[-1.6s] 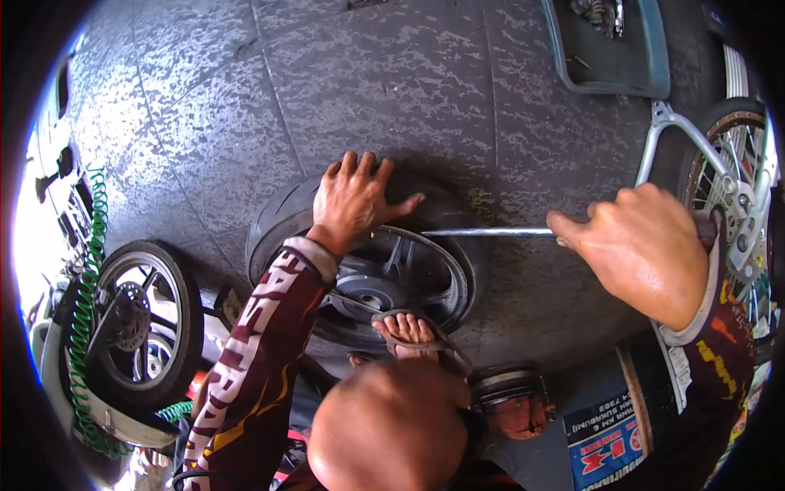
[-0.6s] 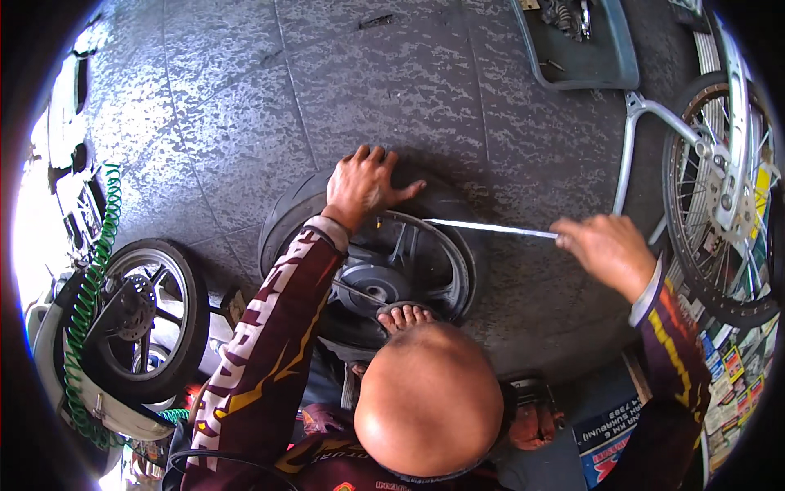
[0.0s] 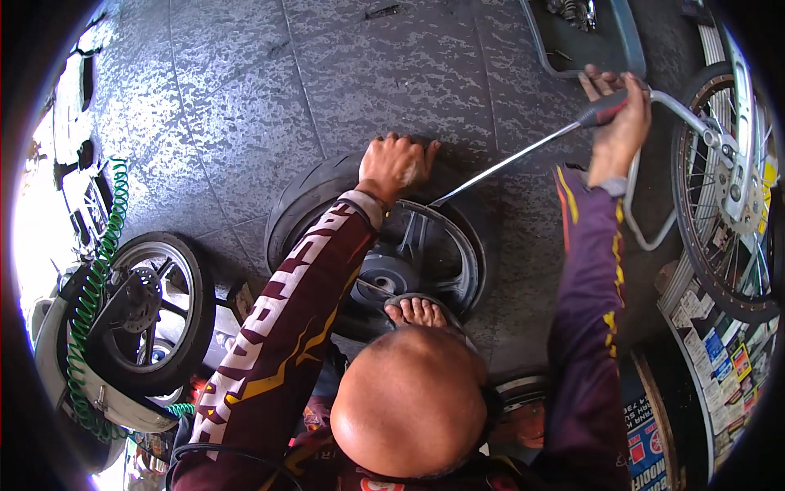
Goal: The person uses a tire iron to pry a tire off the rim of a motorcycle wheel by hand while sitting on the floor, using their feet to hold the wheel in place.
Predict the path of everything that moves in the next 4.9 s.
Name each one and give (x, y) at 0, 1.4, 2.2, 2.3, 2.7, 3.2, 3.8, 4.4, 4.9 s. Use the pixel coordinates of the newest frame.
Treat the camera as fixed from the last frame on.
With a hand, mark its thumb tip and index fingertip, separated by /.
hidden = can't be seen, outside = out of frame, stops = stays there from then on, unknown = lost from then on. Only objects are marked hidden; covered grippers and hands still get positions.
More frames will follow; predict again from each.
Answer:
tire iron with red and black handle: (540, 144) (542, 230) (503, 269) (498, 278) (481, 308) (442, 342) (378, 272) (253, 266) (398, 283)
left hand: (434, 147)/(411, 158) (431, 146)/(411, 158) (602, 304)/(586, 292) (592, 326)/(578, 307) (541, 389)/(538, 360) (483, 399)/(492, 378) (329, 290)/(340, 281) (291, 257)/(274, 249) (282, 263)/(270, 253)
right hand: (634, 75)/(629, 75) (679, 264)/(671, 220) (643, 339)/(612, 343) (624, 358)/(594, 359) (563, 406)/(540, 402) (471, 442)/(460, 423) (339, 342)/(321, 330) (257, 289)/(254, 263) (352, 365)/(344, 357)

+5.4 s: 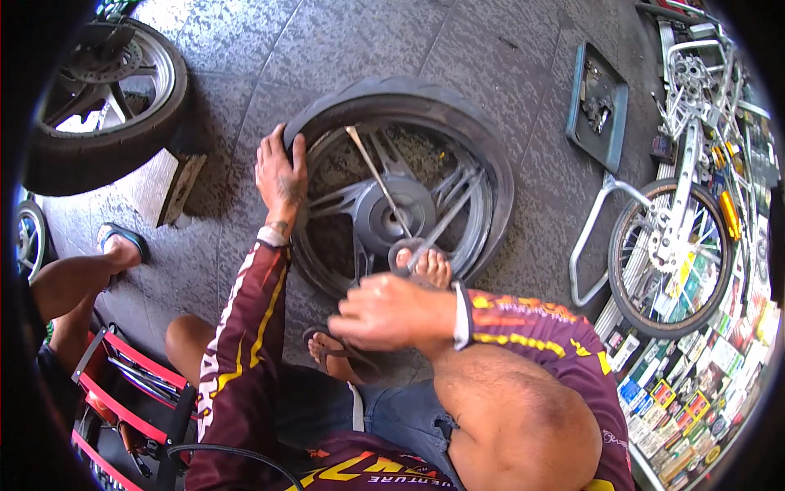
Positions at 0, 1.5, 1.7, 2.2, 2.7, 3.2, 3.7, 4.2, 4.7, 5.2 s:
tire iron with red and black handle: (429, 241) (476, 254) (487, 258) (521, 228) (630, 213) (566, 282) (533, 271) (540, 296) (522, 303) (503, 297)
left hand: (298, 138)/(282, 124) (314, 136)/(293, 122) (312, 138)/(292, 125) (290, 181)/(276, 181) (285, 182)/(270, 184) (274, 186)/(261, 187) (261, 189)/(245, 191) (250, 188)/(241, 193) (251, 145)/(258, 157) (243, 143)/(246, 162)
right hand: (349, 331)/(349, 318) (424, 259)/(443, 246) (418, 256)/(441, 243) (584, 252)/(589, 218) (704, 180)/(694, 183) (643, 307)/(630, 294) (611, 290)/(597, 278) (613, 332)/(604, 315) (555, 341)/(552, 318) (537, 328)/(531, 310)

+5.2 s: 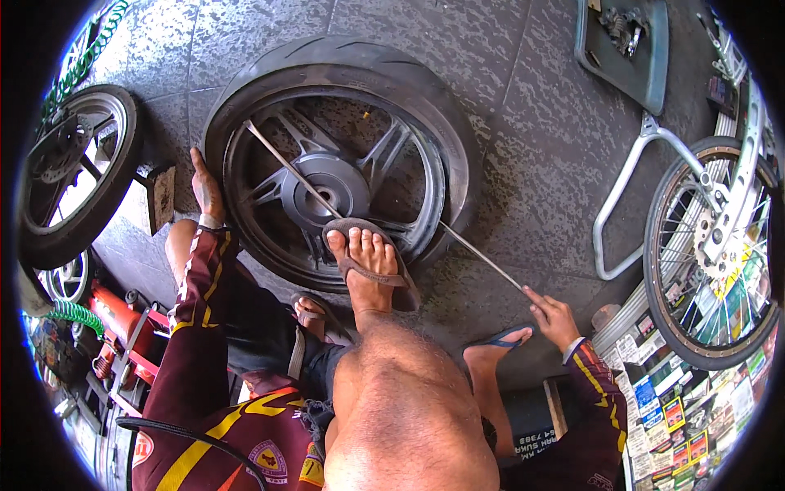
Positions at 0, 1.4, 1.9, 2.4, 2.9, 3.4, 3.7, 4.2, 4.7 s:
tire iron with red and black handle: (494, 266) (342, 322) (346, 238) (349, 197) (285, 233) (490, 294) (490, 207) (283, 217) (462, 235)
left hand: (193, 149)/(213, 155) (208, 143)/(226, 153) (213, 142)/(226, 142) (211, 141)/(224, 142) (214, 140)/(226, 138) (216, 137)/(225, 134) stops
right hand: (533, 309)/(527, 288) (313, 382)/(335, 373) (179, 120)/(209, 121) (210, 77)/(233, 75) (206, 148)/(226, 147) (557, 271)/(518, 262) (500, 87)/(480, 118) (226, 195)/(249, 175) (367, 165)/(396, 136)

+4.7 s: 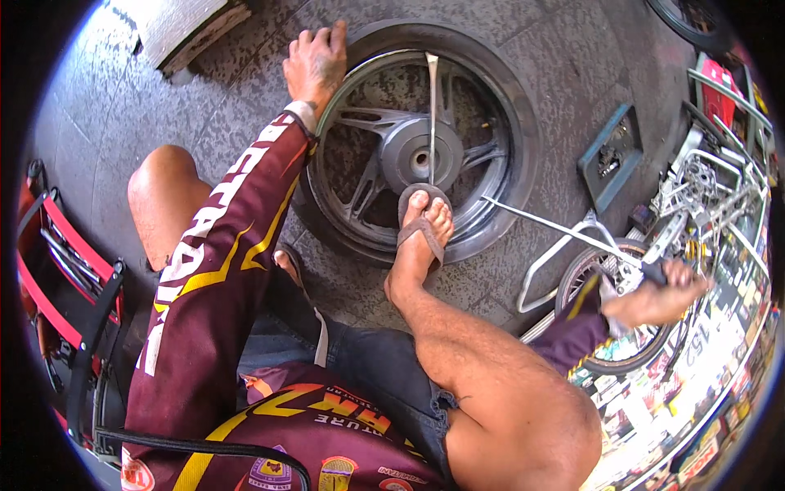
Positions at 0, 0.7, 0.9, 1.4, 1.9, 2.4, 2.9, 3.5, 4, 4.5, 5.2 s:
tire iron with red and black handle: (583, 237) hidden hidden hidden (571, 233) (608, 207) hidden hidden (672, 193) (748, 153) outside
left hand: (351, 31)/(338, 29) (382, 43)/(375, 20) (471, 119)/(476, 88) (440, 139)/(458, 117) (399, 145)/(377, 120) (408, 172)/(398, 160) (387, 228)/(347, 244) (414, 164)/(405, 159) (428, 163)/(405, 137) (438, 170)/(409, 143) (345, 68)/(313, 65)
right hand: (551, 178)/(550, 170) (429, 200)/(447, 196) (469, 228)/(471, 221) (663, 291)/(659, 275) (583, 178)/(583, 177) (628, 171)/(627, 168) (574, 149)/(577, 147) (575, 154)/(577, 147) unknown

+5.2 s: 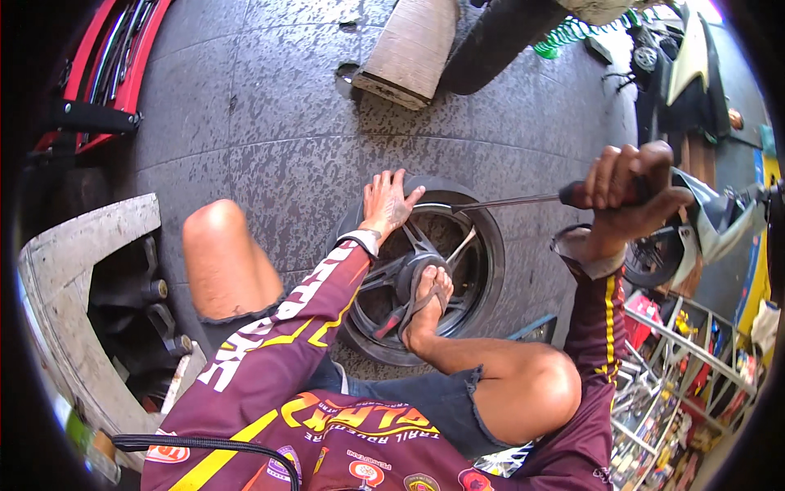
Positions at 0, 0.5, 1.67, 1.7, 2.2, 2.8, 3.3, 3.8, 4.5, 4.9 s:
tire iron with red and black handle: (546, 198) (511, 130) (524, 187) (517, 195) (468, 268) (476, 229) (474, 228) (476, 246) (493, 212) (499, 231)
left hand: (420, 190)/(399, 169) (412, 202)/(391, 177) (407, 205)/(386, 181) (405, 204)/(385, 181) (410, 193)/(390, 176) (416, 209)/(410, 173) (420, 189)/(413, 171) (424, 184)/(418, 173) (383, 180)/(373, 179) (396, 193)/(377, 179)
right hand: (698, 210)/(635, 160) (575, 74)/(538, 67) (601, 208)/(568, 194) (603, 225)/(571, 210) (503, 320)/(501, 314) (518, 255)/(523, 238) (511, 248)/(521, 239) (505, 275)/(521, 271) (538, 242)/(544, 201) (557, 262)/(545, 251)

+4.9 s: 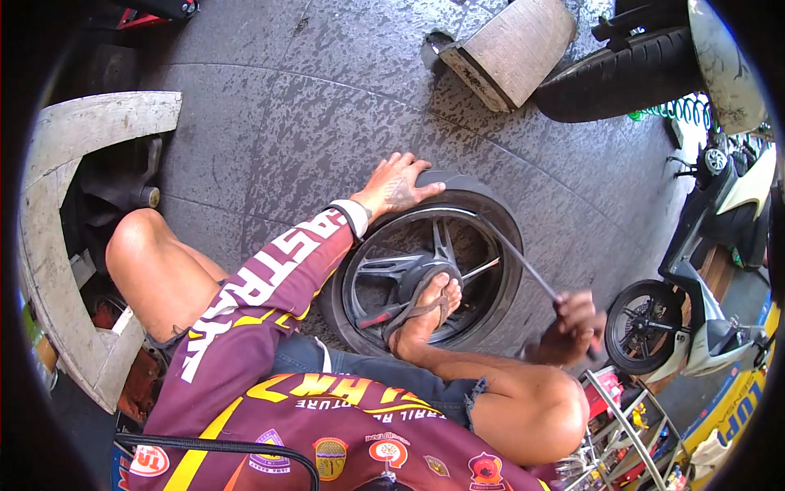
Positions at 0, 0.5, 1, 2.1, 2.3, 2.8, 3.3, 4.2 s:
tire iron with red and black handle: (537, 277) (507, 264) (511, 241) (466, 307) (493, 376) (508, 283) (460, 131) (345, 31)
left hand: (443, 189)/(427, 166) (482, 186)/(454, 173) (466, 177)/(447, 169) (480, 191)/(452, 172) (480, 187)/(452, 172) (421, 174)/(411, 163) (410, 206)/(393, 172) (400, 204)/(385, 175)
right hand: (579, 334)/(572, 317) (556, 304)/(558, 304) (584, 271)/(584, 266) (456, 364)/(461, 356) (479, 432)/(489, 419) (568, 359)/(552, 333) (503, 42)/(496, 39) (335, 28)/(346, 21)

